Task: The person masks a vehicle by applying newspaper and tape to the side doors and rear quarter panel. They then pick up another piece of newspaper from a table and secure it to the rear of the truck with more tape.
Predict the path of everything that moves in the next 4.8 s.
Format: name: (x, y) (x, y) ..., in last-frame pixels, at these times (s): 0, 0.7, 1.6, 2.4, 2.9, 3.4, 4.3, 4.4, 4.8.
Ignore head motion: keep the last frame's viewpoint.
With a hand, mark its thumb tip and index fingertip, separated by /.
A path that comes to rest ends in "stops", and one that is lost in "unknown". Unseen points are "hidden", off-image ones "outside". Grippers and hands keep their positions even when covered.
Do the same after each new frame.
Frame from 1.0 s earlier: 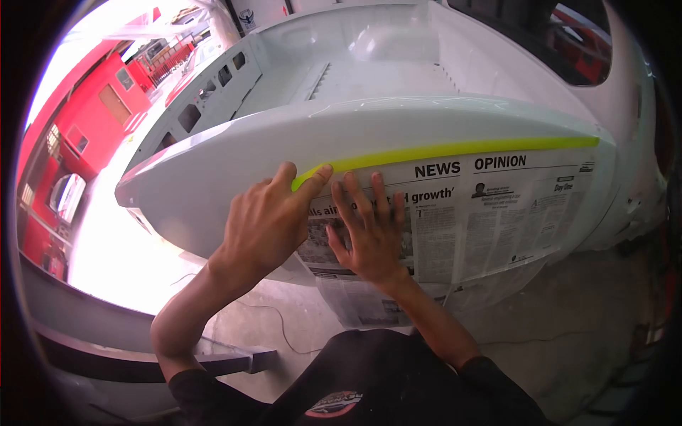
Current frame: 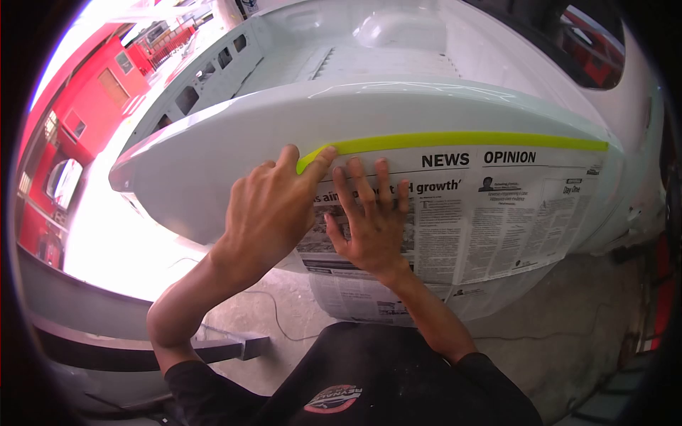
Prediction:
roll of yellow-green masking tape: (299, 169) (297, 166) (289, 180) (179, 211) (202, 196) (210, 185) (217, 183) stops
left hand: (299, 183)/(326, 151) (296, 179)/(327, 151) (295, 183)/(305, 129) (207, 206)/(185, 195) (219, 188)/(210, 191) (241, 174)/(211, 184) (243, 173)/(214, 189) (243, 171)/(215, 191) (240, 170)/(214, 182)
right hand: (330, 215)/(335, 172) (517, 164)/(532, 131) (330, 198)/(332, 150) (334, 194)/(333, 153) (276, 226)/(261, 189) (273, 225)/(253, 191) (269, 229)/(250, 191) (275, 220)/(262, 178) (343, 193)/(349, 154)

